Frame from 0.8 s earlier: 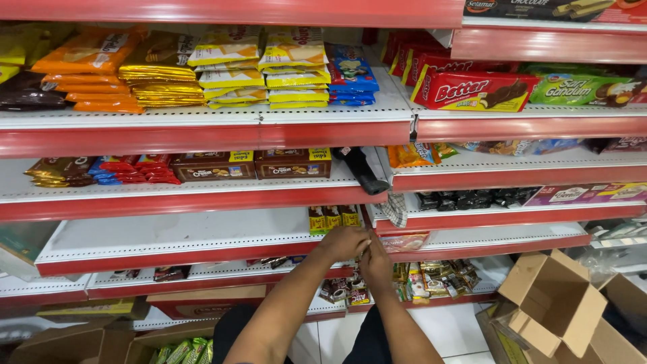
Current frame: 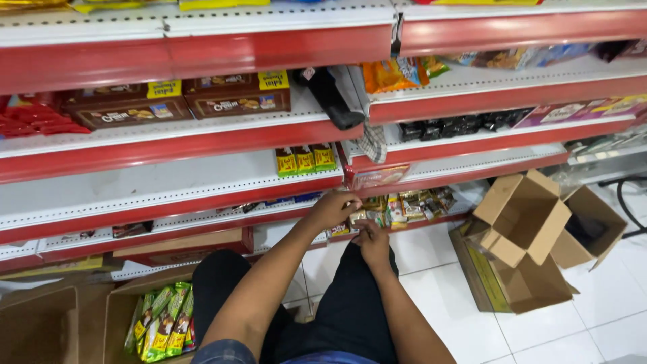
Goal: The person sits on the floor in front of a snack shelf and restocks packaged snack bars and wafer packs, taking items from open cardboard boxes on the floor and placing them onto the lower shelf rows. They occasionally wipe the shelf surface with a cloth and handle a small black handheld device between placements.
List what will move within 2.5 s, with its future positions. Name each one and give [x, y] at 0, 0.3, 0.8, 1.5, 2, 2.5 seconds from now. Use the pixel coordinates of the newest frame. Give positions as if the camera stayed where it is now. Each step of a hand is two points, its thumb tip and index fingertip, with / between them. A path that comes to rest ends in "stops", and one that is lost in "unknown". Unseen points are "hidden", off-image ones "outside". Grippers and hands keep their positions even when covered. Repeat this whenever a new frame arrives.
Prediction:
green and yellow snack bar pack: hidden hidden hidden [203, 299] [200, 291] [213, 280]
left hand: [358, 209]/[359, 205] [314, 241]/[315, 235] [198, 264]/[197, 266] [211, 300]/[213, 296] [202, 289]/[189, 284] [218, 278]/[214, 267]
right hand: [363, 231]/[356, 223] [348, 243]/[344, 239] [300, 249]/[302, 239] [231, 248]/[236, 246] [229, 255]/[233, 231] [338, 184]/[348, 181]

